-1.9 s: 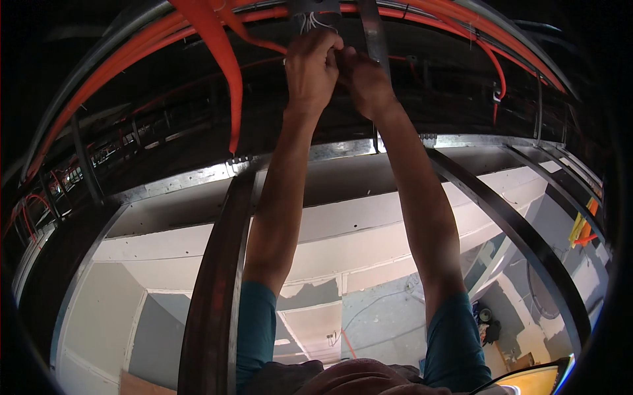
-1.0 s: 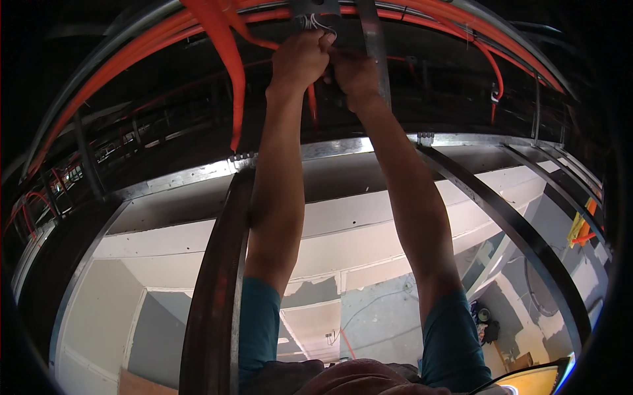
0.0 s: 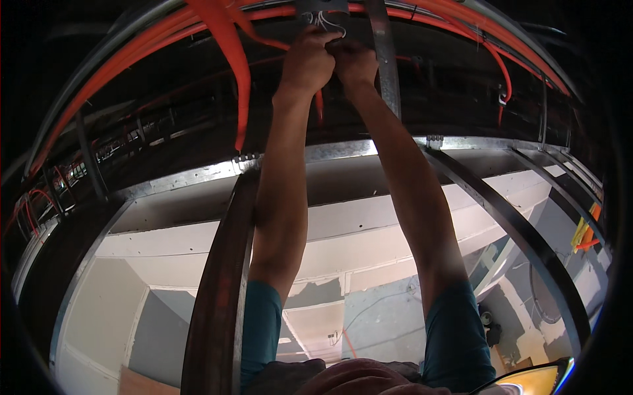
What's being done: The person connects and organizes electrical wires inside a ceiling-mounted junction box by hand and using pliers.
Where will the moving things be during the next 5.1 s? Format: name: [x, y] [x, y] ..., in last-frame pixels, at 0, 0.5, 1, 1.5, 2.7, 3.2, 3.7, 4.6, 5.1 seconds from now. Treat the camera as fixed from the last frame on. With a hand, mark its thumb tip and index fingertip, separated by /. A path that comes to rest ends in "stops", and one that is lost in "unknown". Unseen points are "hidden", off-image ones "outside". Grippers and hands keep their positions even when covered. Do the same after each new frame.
black electrical tape: [333, 43] [333, 37] [343, 53] [338, 39] hidden [335, 36] [332, 45] hidden hidden
left hand: [323, 48]/[341, 31] [336, 37]/[336, 30] [336, 63]/[347, 56] [330, 48]/[339, 36] [326, 44]/[343, 33] [332, 46]/[338, 35] [329, 54]/[332, 43] [339, 44]/[328, 40] [339, 37]/[340, 37]
right hand: [334, 49]/[336, 46] [336, 39]/[346, 41] [349, 50]/[341, 54] [336, 46]/[334, 53] [335, 50]/[336, 49] [334, 42]/[349, 40] [347, 57]/[344, 54] [322, 61]/[330, 60] [331, 61]/[332, 64]

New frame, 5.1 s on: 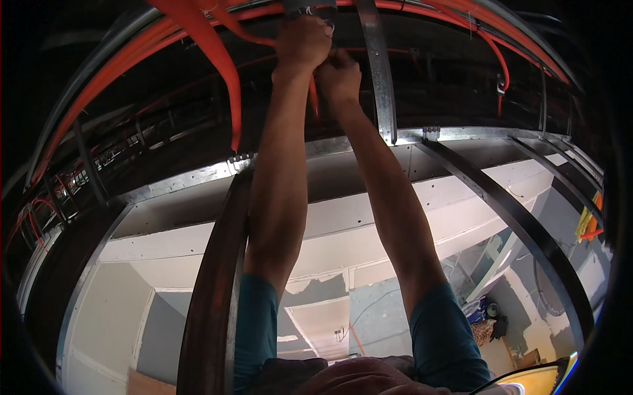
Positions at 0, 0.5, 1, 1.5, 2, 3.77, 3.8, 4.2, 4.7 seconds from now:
black electrical tape: hidden hidden hidden [323, 41] hidden [319, 29] [320, 28] [320, 33] [320, 39]
left hand: [325, 31]/[326, 31] [314, 31]/[328, 23] [319, 34]/[324, 25] [317, 51]/[316, 38] [329, 28]/[325, 24] [322, 36]/[322, 23] [322, 35]/[322, 23] [318, 43]/[321, 35] [312, 49]/[320, 32]
right hand: [318, 55]/[321, 59] [321, 37]/[324, 37] [322, 38]/[336, 32] [333, 40]/[323, 42] [320, 46]/[322, 49] [321, 35]/[332, 32] [321, 35]/[332, 32] [335, 42]/[323, 49] [319, 46]/[318, 50]

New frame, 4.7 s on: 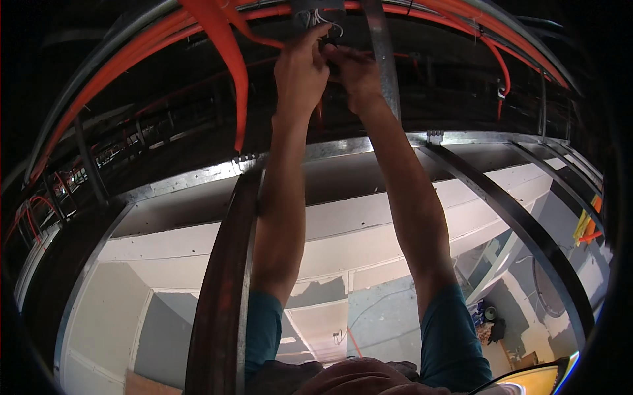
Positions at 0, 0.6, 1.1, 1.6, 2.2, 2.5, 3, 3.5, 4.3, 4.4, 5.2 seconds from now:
left hand: [322, 51]/[330, 34] [336, 40]/[334, 38] [323, 45]/[336, 34] [328, 43]/[323, 17] [330, 48]/[326, 21] [315, 50]/[324, 32] [326, 45]/[333, 36] [326, 45]/[336, 35] [332, 43]/[317, 16] [330, 45]/[323, 22] [327, 46]/[331, 24]
right hand: [328, 48]/[326, 52] [331, 63]/[326, 67] [336, 44]/[337, 46] [332, 38]/[334, 39] [330, 45]/[334, 41] [333, 40]/[329, 46] [334, 56]/[333, 59] [337, 49]/[342, 52] [335, 38]/[341, 33] [335, 40]/[337, 36] [333, 45]/[330, 49]

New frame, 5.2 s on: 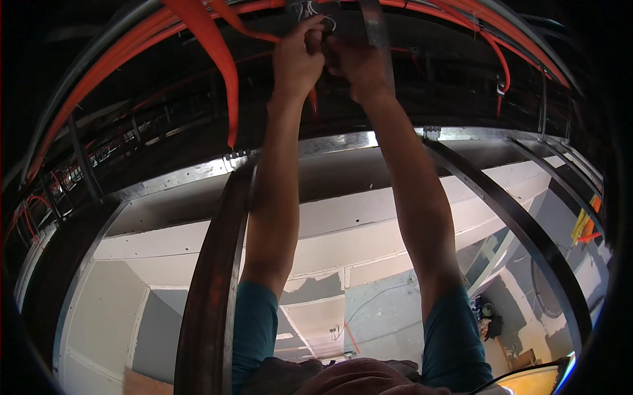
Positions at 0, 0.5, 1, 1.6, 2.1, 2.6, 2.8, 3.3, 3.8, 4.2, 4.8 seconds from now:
black electrical tape: hidden hidden hidden [325, 25] [326, 32] [326, 38] [326, 41] [324, 35] [323, 30] [321, 25] [324, 32]
left hand: [322, 39]/[326, 17] [325, 33]/[330, 31] [319, 47]/[334, 29] [327, 36]/[326, 23] [324, 44]/[324, 23] [316, 37]/[319, 27] [316, 41]/[327, 34] [314, 48]/[329, 34] [326, 33]/[328, 20] [325, 29]/[326, 21] [317, 39]/[322, 34]
right hand: [329, 37]/[325, 42] [328, 58]/[322, 61] [327, 44]/[326, 43] [329, 36]/[335, 35] [335, 31]/[329, 41] [326, 46]/[320, 44] [323, 54]/[320, 54] [324, 46]/[324, 46] [327, 33]/[328, 31] [331, 30]/[329, 28] [335, 33]/[327, 32]

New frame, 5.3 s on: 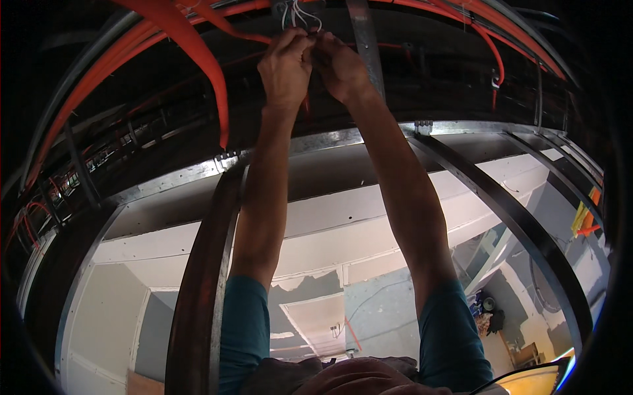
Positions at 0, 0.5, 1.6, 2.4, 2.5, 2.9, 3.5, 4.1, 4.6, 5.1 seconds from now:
left hand: [309, 46]/[312, 40] [303, 28]/[303, 21] [314, 34]/[313, 29] [305, 44]/[316, 20] [304, 40]/[312, 18] [311, 31]/[314, 19] [303, 41]/[309, 33] [317, 48]/[311, 47] [301, 25]/[313, 25] [311, 25]/[310, 24]
right hand: [327, 37]/[313, 33] [325, 33]/[315, 33] [314, 43]/[310, 46] [308, 32]/[308, 29] [308, 34]/[309, 30] [313, 30]/[316, 26] [316, 78]/[312, 69] [413, 264]/[412, 256] [405, 305]/[404, 301] [389, 317]/[387, 312]

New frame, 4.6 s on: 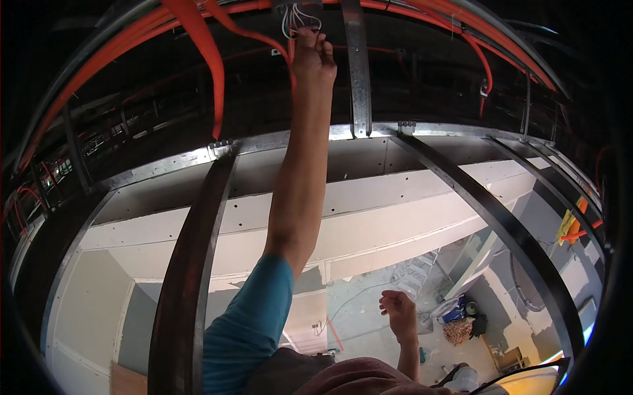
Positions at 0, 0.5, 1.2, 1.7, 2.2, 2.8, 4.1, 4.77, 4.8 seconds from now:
left hand: [299, 26]/[310, 27] [308, 27]/[307, 26] [294, 45]/[290, 42] [285, 33]/[278, 35] [285, 41]/[285, 39] [306, 40]/[302, 32] [309, 40]/[304, 38] [293, 37]/[289, 36] [291, 37]/[286, 35]
right hand: [386, 299]/[384, 295] [370, 311]/[369, 307] [358, 293]/[358, 285] [333, 108]/[331, 97] [309, 36]/[303, 24] [323, 29]/[327, 20] [296, 19]/[306, 13] [302, 25]/[309, 30] [301, 26]/[308, 32]

